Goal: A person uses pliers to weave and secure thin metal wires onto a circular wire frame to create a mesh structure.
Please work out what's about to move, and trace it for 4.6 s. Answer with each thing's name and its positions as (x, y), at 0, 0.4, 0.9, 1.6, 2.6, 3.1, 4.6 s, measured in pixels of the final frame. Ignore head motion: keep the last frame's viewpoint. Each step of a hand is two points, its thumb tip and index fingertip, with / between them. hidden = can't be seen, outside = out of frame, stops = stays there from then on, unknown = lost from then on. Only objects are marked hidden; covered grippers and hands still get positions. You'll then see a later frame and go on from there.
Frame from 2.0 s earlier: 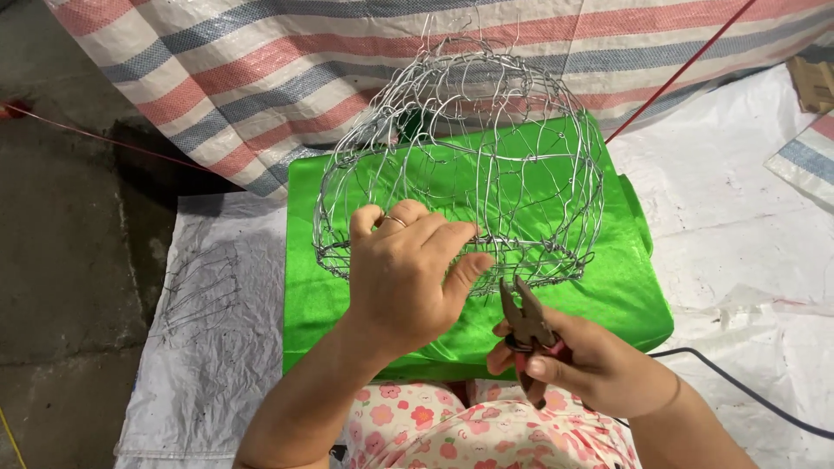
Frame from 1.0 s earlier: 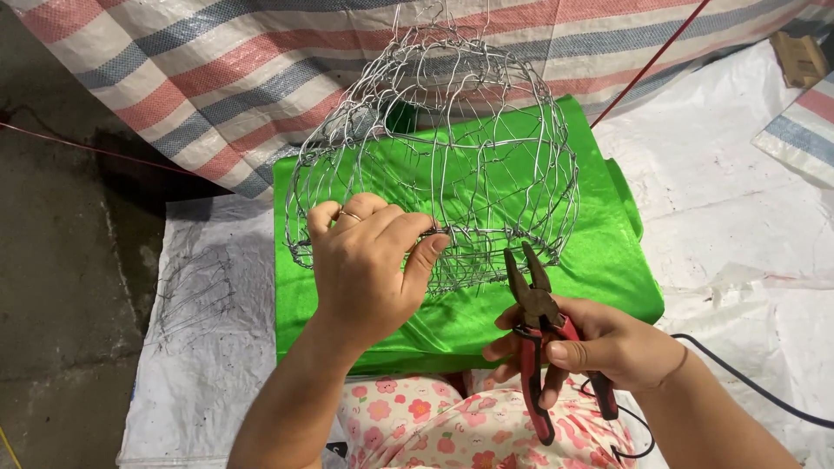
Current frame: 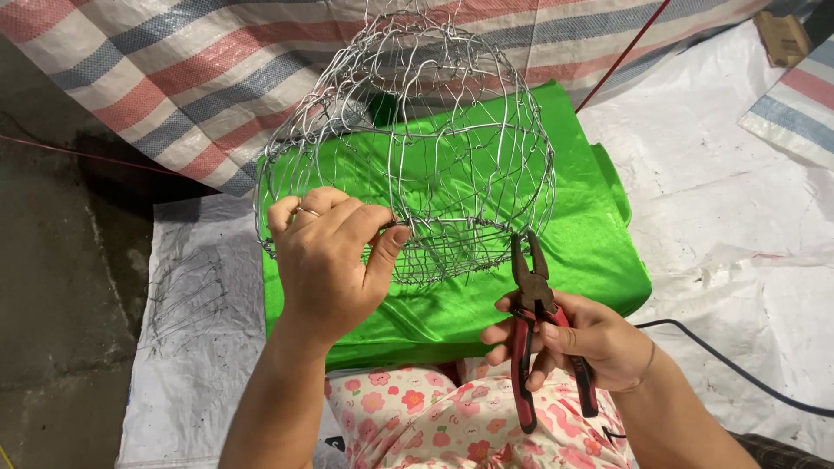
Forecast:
red and black handled pliers: (540, 314) (540, 308) (536, 309) (543, 307) (537, 289) (515, 283) (502, 284)
left hand: (410, 222)/(388, 227) (406, 222)/(385, 228) (404, 220)/(384, 229) (394, 223)/(377, 234) (364, 230)/(343, 236) (480, 274)/(480, 239) (468, 268)/(460, 265)
right hand: (544, 331)/(505, 303) (534, 318)/(504, 300) (533, 330)/(505, 300) (558, 329)/(507, 299) (512, 312)/(503, 263) (494, 303)/(490, 283) (475, 305)/(480, 302)

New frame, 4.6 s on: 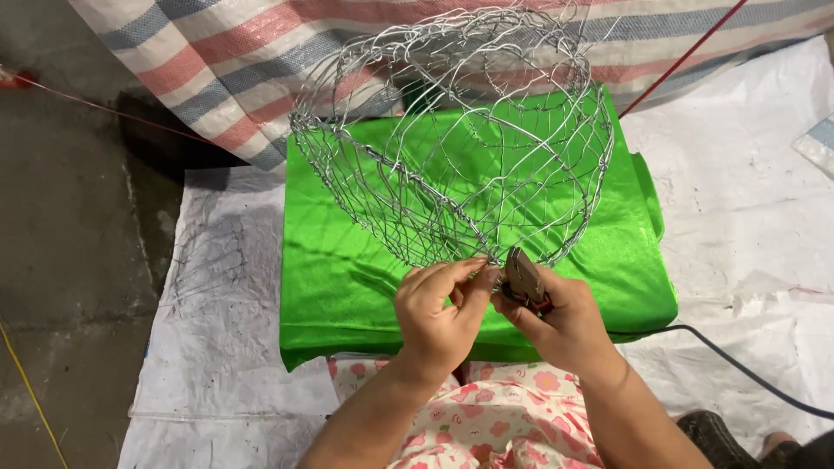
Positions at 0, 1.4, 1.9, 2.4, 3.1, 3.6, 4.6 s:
silver wire mesh frame: (456, 138) (484, 137) (467, 142) (463, 140) (433, 157) (440, 161) (455, 168)
red and black handled pliers: (526, 287) (543, 273) (520, 287) (550, 311) (464, 372) (481, 373) (484, 370)
left hand: (496, 266)/(487, 262) (503, 450)/(498, 453) (454, 225)/(421, 165) (450, 217)/(435, 208) (402, 234)/(389, 228) (414, 252)/(400, 247) (431, 267)/(416, 263)
right hand: (496, 305)/(502, 302) (516, 296)/(516, 269) (494, 309)/(491, 287) (527, 335)/(521, 277) (473, 403)/(428, 351) (502, 415)/(449, 363) (493, 375)/(449, 368)

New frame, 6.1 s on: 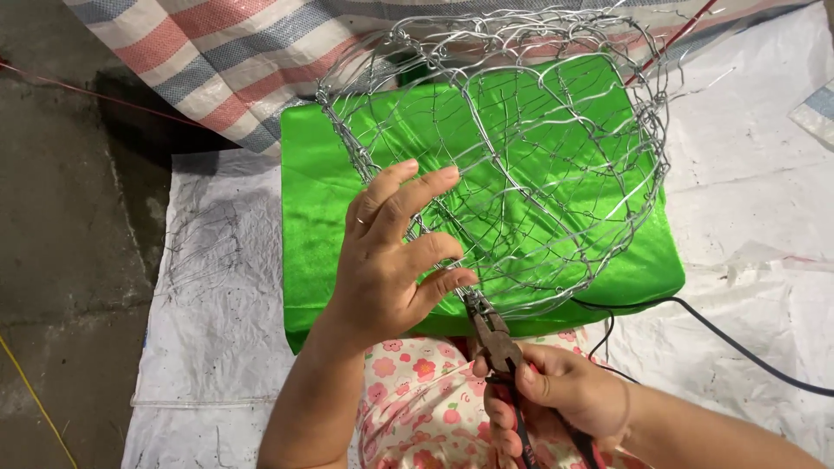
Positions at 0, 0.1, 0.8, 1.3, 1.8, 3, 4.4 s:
silver wire mesh frame: (502, 156) (492, 152) (455, 141) (417, 129) (416, 126) (423, 134) (414, 148)
red and black handled pliers: (509, 367) (513, 365) (496, 369) (502, 349) (504, 341) (517, 336) (470, 311)
left hand: (485, 275)/(455, 257) (485, 272)/(454, 251) (436, 236)/(410, 221) (395, 210)/(375, 202) (393, 207)/(375, 199) (401, 235)/(380, 223) (424, 268)/(395, 252)
right hand: (523, 370)/(482, 371) (526, 373)/(475, 364) (513, 405)/(459, 351) (509, 378)/(466, 327) (512, 368)/(467, 329) (538, 342)/(484, 345) (452, 331)/(456, 292)

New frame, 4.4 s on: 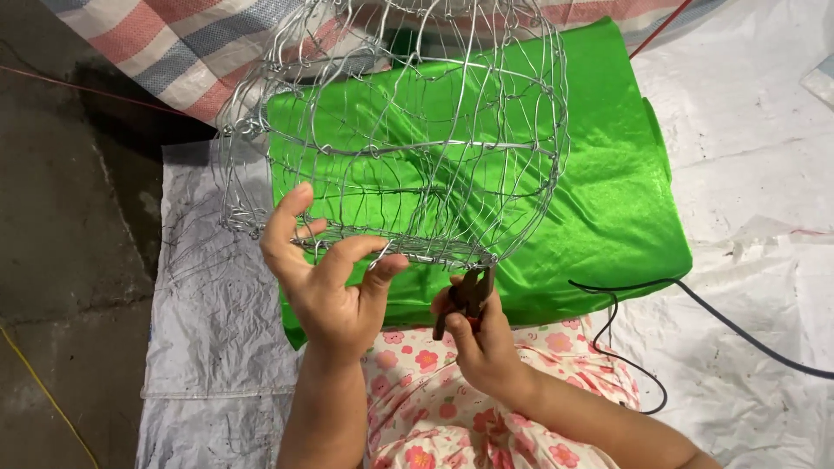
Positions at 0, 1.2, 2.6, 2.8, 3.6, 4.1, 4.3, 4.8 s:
silver wire mesh frame: (396, 130) (384, 128) (405, 135) (398, 131) (379, 132) (378, 103) (373, 97) (381, 96)
red and black handled pliers: (468, 298) (536, 322) (520, 335) (529, 327) (484, 277) (501, 297) (529, 285) (543, 218)
left hand: (411, 257)/(382, 242) (377, 251)/(357, 236) (394, 260)/(370, 241) (416, 258)/(391, 244) (395, 273)/(371, 268) (381, 221)/(359, 211) (370, 200)/(349, 188) (367, 181)/(344, 155)
right hand: (449, 319)/(453, 278) (542, 344)/(507, 335) (515, 355)/(497, 350) (521, 346)/(510, 338) (458, 291)/(464, 272) (495, 323)/(488, 281) (510, 305)/(507, 263) (518, 239)/(524, 184)

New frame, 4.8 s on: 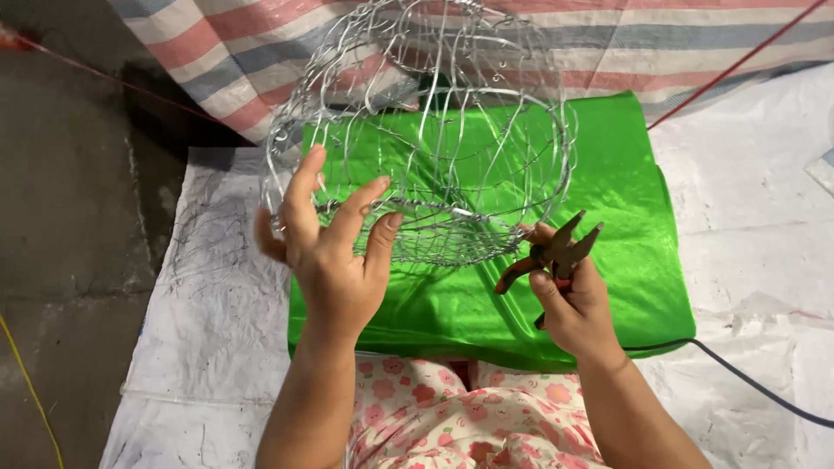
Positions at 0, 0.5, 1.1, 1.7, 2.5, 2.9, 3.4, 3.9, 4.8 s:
silver wire mesh frame: (424, 135) (451, 138) (478, 140) (479, 149) (447, 148) (439, 148) (446, 148) (448, 142) (481, 136)
red and black handled pliers: (556, 262) (573, 258) (599, 277) (615, 286) (556, 316) (534, 323) (501, 366) (474, 391) (515, 322)
left hand: (404, 209)/(386, 183) (308, 215)/(244, 162) (346, 227)/(322, 205) (392, 250)/(364, 255) (338, 253)/(338, 249) (330, 259)/(332, 255) (340, 251)/(340, 249) (362, 228)/(353, 238) (439, 253)/(401, 262)
right hand: (530, 278)/(541, 228) (554, 263)/(563, 230) (574, 276)/(581, 256) (602, 281)/(612, 255) (555, 311)/(542, 287) (528, 324)/(513, 295) (498, 376)/(476, 351) (485, 432)/(450, 406) (512, 361)/(483, 315)

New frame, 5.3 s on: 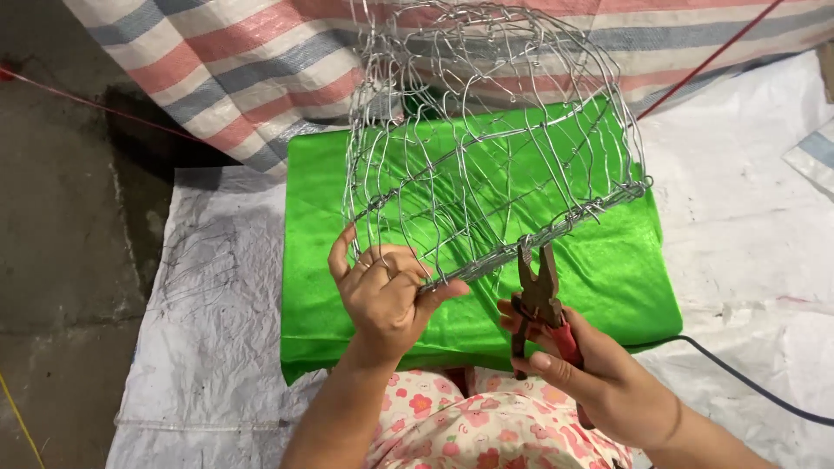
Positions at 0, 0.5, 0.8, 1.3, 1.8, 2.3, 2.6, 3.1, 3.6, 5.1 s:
silver wire mesh frame: (486, 146) (506, 159) (507, 158) (505, 149) (501, 150) (499, 148) (499, 146) (497, 146) (492, 147) (507, 149)
red and black handled pliers: (542, 314) (604, 331) (612, 335) (619, 349) (606, 326) (594, 317) (581, 304) (567, 298) (557, 293) (603, 330)
left hand: (467, 283)/(429, 286) (512, 303)/(467, 314) (514, 305)/(470, 313) (502, 294)/(463, 301) (498, 295)/(462, 293) (492, 294)/(452, 295) (487, 291)/(448, 292) (481, 286)/(444, 283) (477, 297)/(439, 276) (556, 287)/(532, 287)
right hand: (539, 363)/(515, 307) (612, 384)/(584, 371) (608, 381)/(603, 387) (633, 401)/(608, 397) (616, 372)/(609, 395) (598, 361)/(617, 381) (576, 342)/(573, 338) (556, 338)/(551, 325) (540, 330)/(540, 323) (601, 381)/(596, 333)

